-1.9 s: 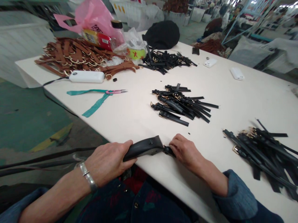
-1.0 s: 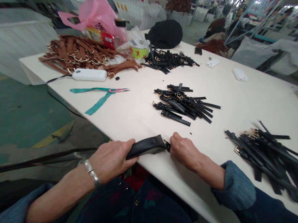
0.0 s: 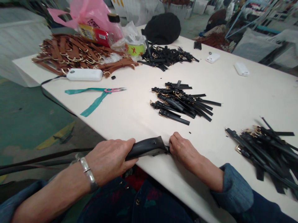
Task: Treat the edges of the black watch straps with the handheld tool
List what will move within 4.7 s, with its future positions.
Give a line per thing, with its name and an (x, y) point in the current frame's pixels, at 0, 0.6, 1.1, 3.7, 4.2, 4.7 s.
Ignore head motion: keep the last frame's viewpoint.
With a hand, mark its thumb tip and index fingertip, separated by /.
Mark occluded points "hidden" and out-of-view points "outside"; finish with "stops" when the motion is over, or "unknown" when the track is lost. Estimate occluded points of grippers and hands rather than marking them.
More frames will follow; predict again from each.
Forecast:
black electric trimmer: (145, 147) (148, 147) (160, 144) (146, 154) (144, 156) (141, 158)
black watch strap with buckle: (168, 149) (179, 154) (182, 155) (180, 161) stops
left hand: (136, 157)/(131, 154) (138, 157)/(133, 153) (152, 154)/(146, 146) (139, 165)/(131, 157) unknown
right hand: (172, 144)/(171, 145) (177, 158)/(175, 152) (177, 156)/(177, 152) (173, 162)/(169, 156) (171, 158)/(171, 160) (170, 152)/(170, 153)

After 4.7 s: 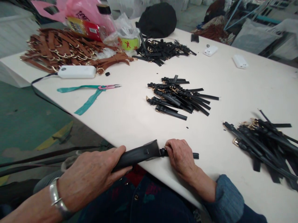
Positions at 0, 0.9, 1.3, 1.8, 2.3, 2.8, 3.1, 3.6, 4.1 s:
black electric trimmer: (138, 155) (138, 154) (147, 152) (137, 157) (140, 148) (151, 158) (161, 155) (154, 158) (140, 153)
black watch strap with buckle: (177, 154) (176, 154) (178, 155) (175, 155) (176, 154) (181, 156) (183, 156) (180, 156) (176, 155)
left hand: (129, 166)/(121, 162) (129, 164)/(122, 158) (139, 159)/(132, 156) (126, 166)/(121, 162) (133, 160)/(126, 153) (138, 167)/(132, 163) (151, 161)/(147, 157) (143, 166)/(139, 161) (131, 160)/(124, 156)
right hand: (167, 147)/(167, 149) (172, 158)/(168, 151) (172, 156)/(169, 151) (171, 157)/(168, 151) (176, 160)/(172, 148) (178, 161)/(176, 150) (179, 160)/(178, 146) (179, 159)/(178, 149) (178, 159)/(178, 151)

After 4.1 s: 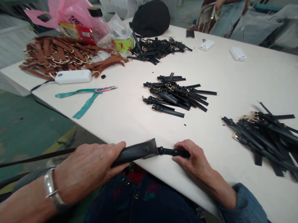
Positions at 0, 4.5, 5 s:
right hand: (176, 157)/(176, 148) (163, 145)/(158, 141) (160, 144)/(153, 139)

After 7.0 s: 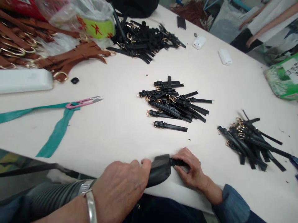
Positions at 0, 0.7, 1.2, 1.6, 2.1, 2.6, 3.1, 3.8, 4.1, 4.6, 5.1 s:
black electric trimmer: (156, 172) (127, 168) (131, 166) (119, 163) (102, 174) (112, 170) (122, 163) (109, 169) (118, 163) (119, 163) (83, 157)
black watch strap with buckle: (179, 163) (166, 159) (164, 161) (157, 159) (141, 153) (142, 153) (145, 154) (141, 152) (144, 154) (143, 153) (140, 154)
left hand: (139, 185)/(144, 173) (112, 185)/(117, 167) (116, 180)/(116, 167) (102, 178)/(104, 165) (73, 197)/(82, 178) (90, 190)/(95, 175) (104, 182)/(104, 168) (85, 190)/(91, 173) (93, 186)/(105, 165) (99, 179)/(108, 162) (61, 177)/(66, 162)
right hand: (177, 166)/(172, 159) (164, 165)/(160, 156) (164, 166)/(160, 157) (158, 165)/(156, 157) (139, 157)/(135, 150) (142, 159)/(137, 151) (146, 158)/(139, 148) stops

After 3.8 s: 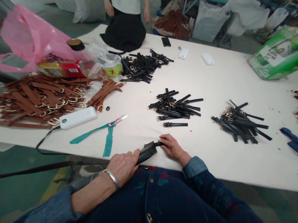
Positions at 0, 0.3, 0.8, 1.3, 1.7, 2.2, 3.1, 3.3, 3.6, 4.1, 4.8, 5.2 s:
black electric trimmer: (146, 153) (150, 149) (150, 149) (131, 149) (138, 151) (144, 148) (137, 146) (131, 149) (139, 150) (146, 155) (136, 151) (136, 151)
left hand: (138, 163)/(137, 156) (141, 160)/(143, 151) (143, 158)/(144, 151) (126, 158)/(124, 153) (129, 162)/(130, 153) (136, 157)/(137, 147) (134, 155)/(129, 151) (126, 160)/(122, 156) (133, 160)/(130, 155) (140, 164)/(138, 158) (132, 162)/(127, 158) (132, 162)/(127, 158)

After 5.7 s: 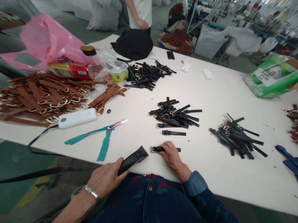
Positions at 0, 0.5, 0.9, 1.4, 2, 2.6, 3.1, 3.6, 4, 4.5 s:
black electric trimmer: (133, 160) (136, 165) (133, 167) (140, 159) (142, 159) (143, 159) (143, 159) (144, 159) (145, 158) (142, 159)
black watch strap with buckle: (174, 133) (174, 133) (171, 137) (165, 151) stops
left hand: (127, 170)/(122, 166) (132, 177)/(127, 168) (127, 181)/(127, 170) (136, 170)/(135, 159) (138, 169)/(134, 165) (138, 169)/(134, 166) (137, 170)/(138, 161) (139, 169)/(137, 164) (139, 169)/(137, 164) (137, 170)/(135, 165)
right hand: (161, 151)/(160, 146) (196, 134)/(197, 128) (166, 137)/(166, 133) (159, 155)/(158, 150) (164, 156)/(161, 152) (167, 157)/(166, 153) (162, 155)/(159, 151) (162, 155)/(159, 153) (161, 156)/(161, 157) (159, 152)/(157, 152)

